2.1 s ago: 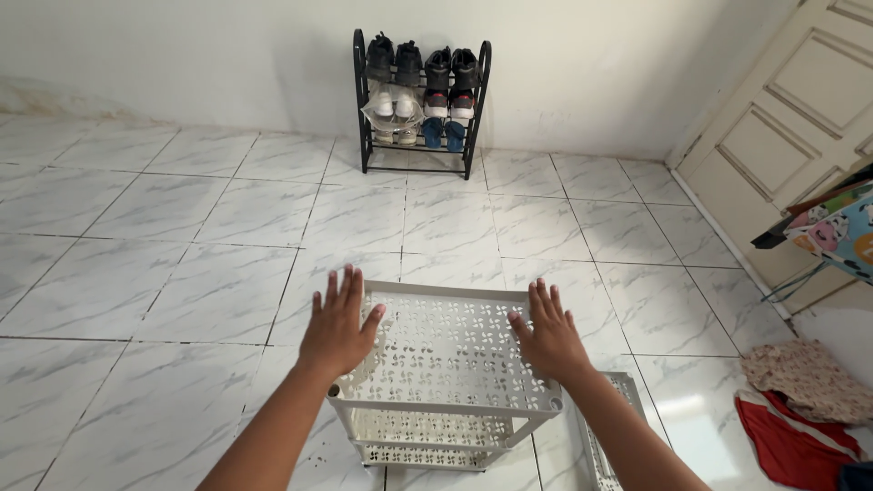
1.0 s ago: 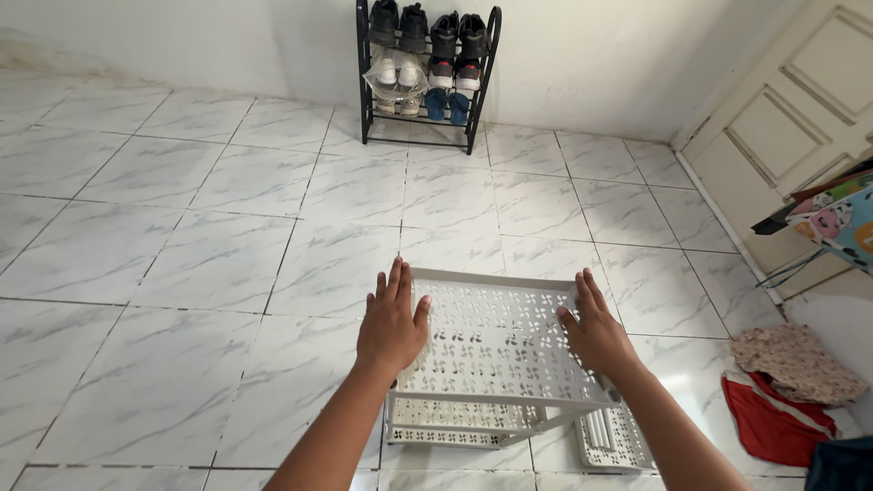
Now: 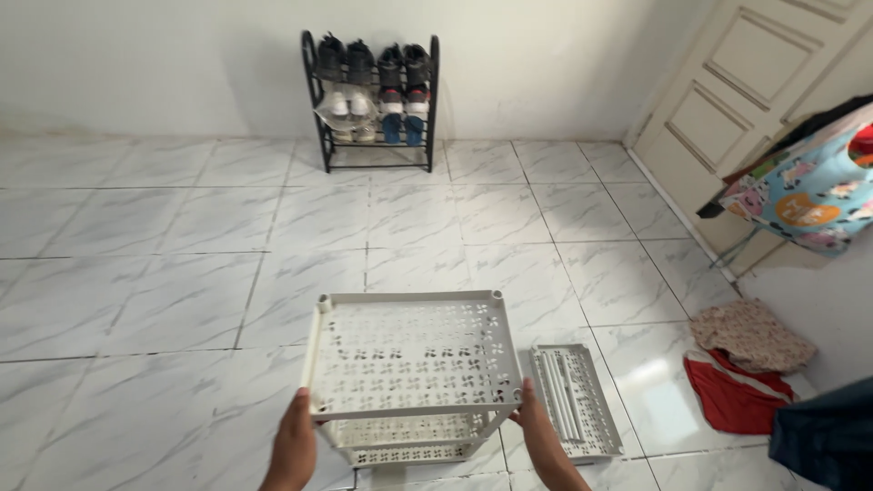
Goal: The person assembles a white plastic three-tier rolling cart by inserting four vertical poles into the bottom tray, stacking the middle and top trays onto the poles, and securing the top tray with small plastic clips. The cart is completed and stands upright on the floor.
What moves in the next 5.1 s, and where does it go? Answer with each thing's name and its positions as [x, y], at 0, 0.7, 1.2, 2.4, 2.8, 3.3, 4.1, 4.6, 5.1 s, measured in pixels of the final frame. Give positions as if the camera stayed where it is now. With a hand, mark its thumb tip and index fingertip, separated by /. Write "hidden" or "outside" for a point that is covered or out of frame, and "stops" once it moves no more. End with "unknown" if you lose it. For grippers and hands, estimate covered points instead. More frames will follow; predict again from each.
white plastic tiered cart: [412, 379] [397, 375] [397, 375] [397, 375] [397, 375] [397, 375] [397, 375] [400, 373] [399, 367]
white perforated tray: [576, 401] [576, 401] [586, 411] [540, 414] stops
white plastic pole: hidden [587, 401] [587, 401] [587, 401] [529, 407] [565, 342] [546, 249] [517, 242] [512, 245]
left hand: [303, 397]/[310, 395] [544, 459]/[537, 448] [569, 441]/[553, 414] [525, 445]/[503, 414] [534, 448]/[507, 408] [616, 414]/[588, 380] [478, 329]/[465, 301] [489, 306]/[482, 279] [495, 298]/[489, 297]
right hand: [537, 385]/[506, 386] [595, 460]/[610, 478] [603, 468]/[624, 472] [570, 444]/[587, 443] [535, 435]/[540, 437] [566, 378]/[571, 376] [512, 272]/[524, 263] [497, 274]/[507, 265] [495, 276]/[501, 269]

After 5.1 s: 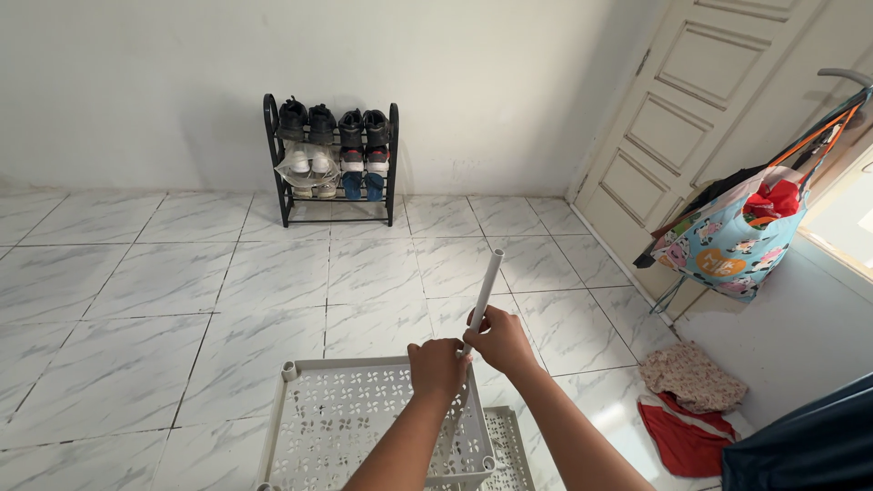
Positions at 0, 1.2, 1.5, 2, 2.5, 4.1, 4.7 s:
white plastic tiered cart: [371, 430] [368, 451] [368, 448] [359, 446] [369, 425] stops
white plastic pole: hidden hidden hidden hidden hidden [489, 467] [571, 389]
left hand: [469, 355]/[463, 354] [472, 365]/[460, 367] [479, 374]/[462, 366] [482, 382]/[464, 371] [554, 412]/[530, 364] outside outside
right hand: [469, 335]/[473, 327] [464, 337]/[478, 342] [465, 335]/[478, 340] [465, 340]/[475, 339] [527, 336]/[517, 332] outside [532, 429]/[538, 414]

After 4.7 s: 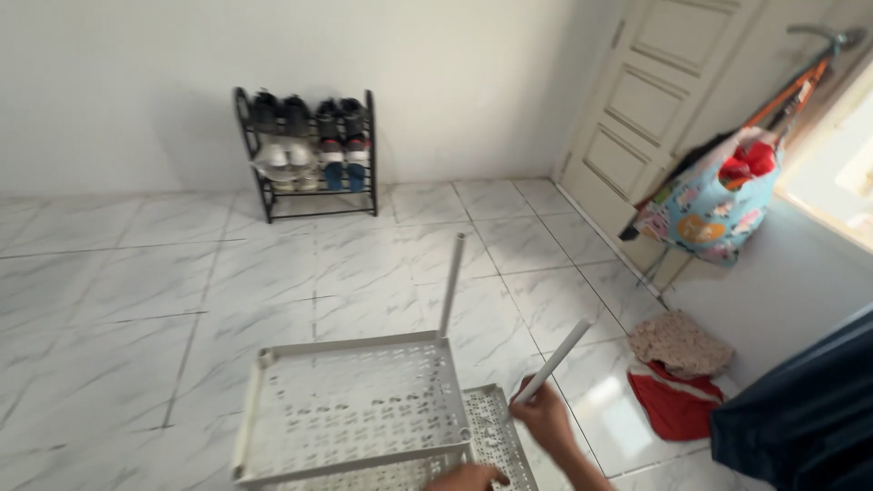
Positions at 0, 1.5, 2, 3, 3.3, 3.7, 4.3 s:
white plastic tiered cart: [357, 423] [406, 401] [404, 402] [343, 439] stops
white plastic pole: [551, 363] [255, 301] [262, 300] [249, 317] stops
left hand: outside [261, 369]/[265, 353] [260, 372]/[264, 356] [413, 364]/[395, 345] [578, 408]/[568, 380] [516, 478]/[499, 459] outside/[471, 480]
right hand: [514, 404]/[520, 390] [245, 321]/[242, 332] [250, 323]/[247, 335] [369, 329]/[370, 317] [546, 343]/[530, 346] [544, 437]/[538, 442] outside/[499, 487]

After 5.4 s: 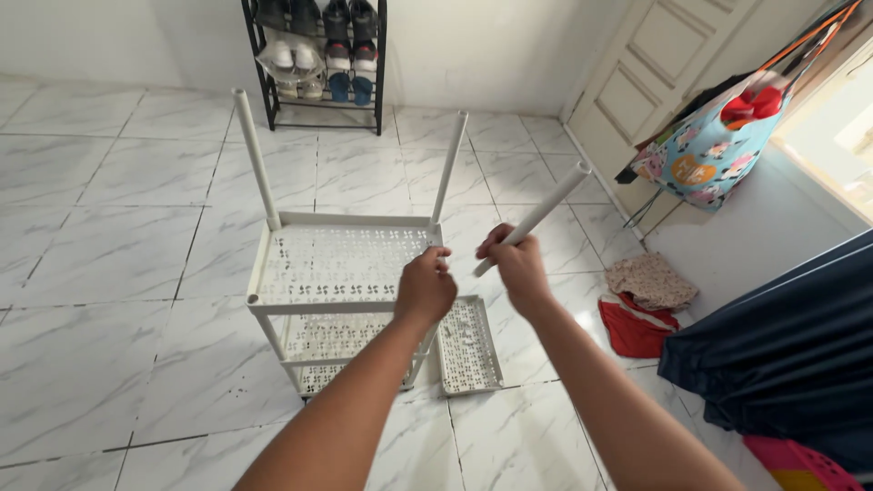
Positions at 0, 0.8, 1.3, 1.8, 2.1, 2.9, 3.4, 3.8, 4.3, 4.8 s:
white plastic tiered cart: [348, 303] [352, 284] [355, 280] [355, 281] [358, 282] [351, 285] stops
white plastic pole: [532, 220] [477, 219] [476, 236] stops
white plastic pole: [465, 315] [465, 315] [465, 315] [465, 315] [465, 315] [465, 315] [461, 321] [483, 308] [543, 239] [508, 172]
left hand: [445, 272]/[449, 252] [455, 293]/[444, 281] [454, 289]/[446, 284] [453, 293]/[446, 288] [455, 297]/[448, 291] [452, 351]/[444, 340] [460, 364]/[462, 359] [466, 346]/[458, 338] [485, 298]/[489, 288] [350, 244]/[367, 240]
right hand: [488, 250]/[484, 249] [450, 222]/[455, 255] [449, 236]/[457, 268] [450, 240]/[457, 270] [453, 242]/[458, 272] [478, 335]/[475, 339] [459, 352]/[463, 353] [473, 338]/[479, 337] [522, 270]/[517, 274] [457, 188]/[453, 234]

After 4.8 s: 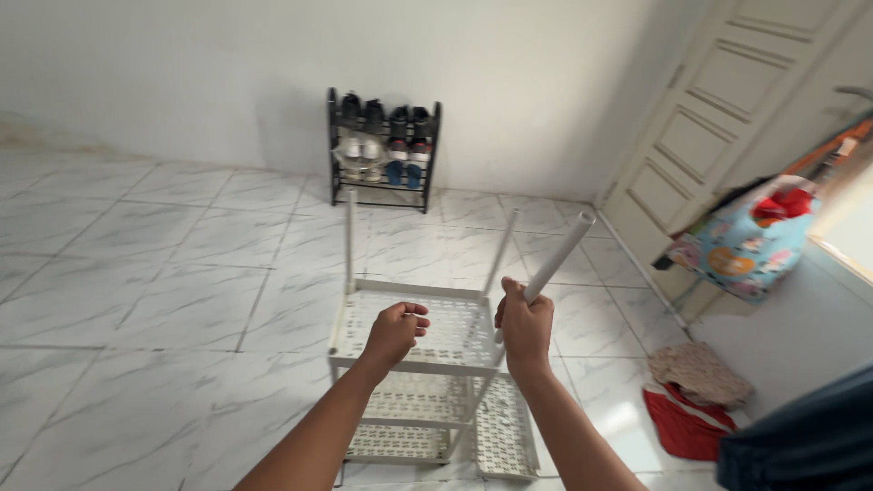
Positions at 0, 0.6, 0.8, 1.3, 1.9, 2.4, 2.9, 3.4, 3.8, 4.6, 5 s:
white plastic tiered cart: [412, 371] [412, 371] [410, 354] [411, 357] [399, 346] [413, 352] [413, 353] [413, 362] stops
white perforated tray: [505, 430] [505, 430] [505, 430] [505, 430] [505, 430] [505, 430] [505, 430] [505, 430] [512, 416] [534, 437] [624, 373]
white plastic pole: [523, 318] [523, 318] [523, 318] [523, 318] [523, 318] [521, 317] [523, 316] [523, 339] stops
white plastic pole: [551, 267] [362, 287] [352, 289] [337, 316] [338, 306] [328, 301] [331, 299] [336, 327] stops
left hand: [411, 317]/[425, 315] [314, 320]/[327, 312] [330, 320]/[347, 330] [336, 333]/[349, 333] [324, 328]/[327, 311] [342, 334]/[341, 328] [344, 335]/[342, 327] [459, 453]/[459, 447] [521, 439]/[508, 430] [524, 411]/[501, 397] [599, 331]/[570, 297]
right hand: [509, 277]/[505, 315] [335, 283]/[344, 314] [322, 290]/[335, 320] [310, 314]/[326, 340] [400, 327]/[408, 323] [491, 356]/[499, 349] [493, 350]/[496, 346] [545, 415]/[540, 405] [533, 466]/[528, 479] [578, 471]/[570, 482] [702, 426]/[701, 437]

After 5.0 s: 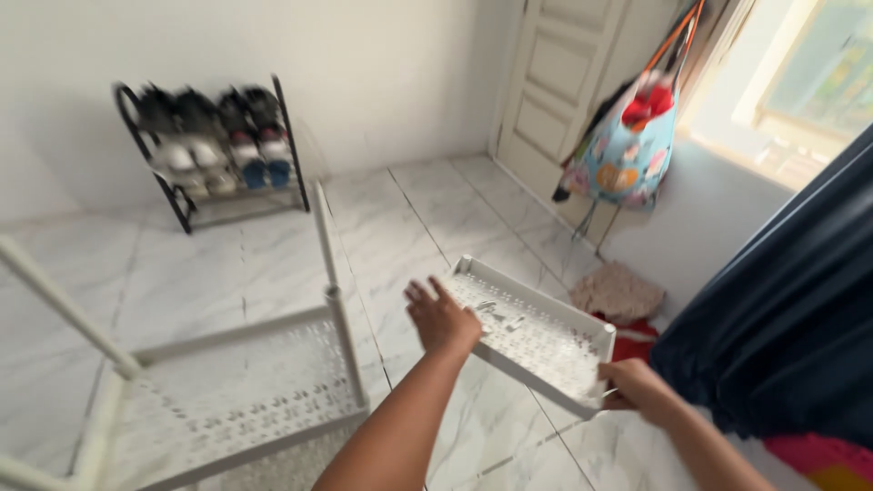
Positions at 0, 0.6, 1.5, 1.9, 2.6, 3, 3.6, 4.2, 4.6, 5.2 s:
white plastic tiered cart: [232, 416] [232, 416] [232, 416] [232, 416] [232, 416] [247, 444] [236, 436] [231, 443] [220, 447] [119, 478]
white perforated tray: [525, 334] [379, 209] [164, 266] [158, 267] [193, 267] [177, 269] [180, 269] [198, 274] [195, 276] [133, 269]
left hand: [466, 308]/[426, 276] [119, 181]/[131, 204] outside outside outside/[19, 231] outside/[10, 232] outside/[43, 242] outside/[54, 226] outside/[46, 226] outside
right hand: [600, 373]/[602, 385] [533, 205]/[541, 223] [323, 229]/[340, 248] [322, 232]/[341, 252] [301, 180]/[315, 190] [303, 178]/[309, 185] [311, 180]/[316, 208] [321, 172]/[315, 204] [322, 178]/[328, 204] [360, 260]/[312, 295]

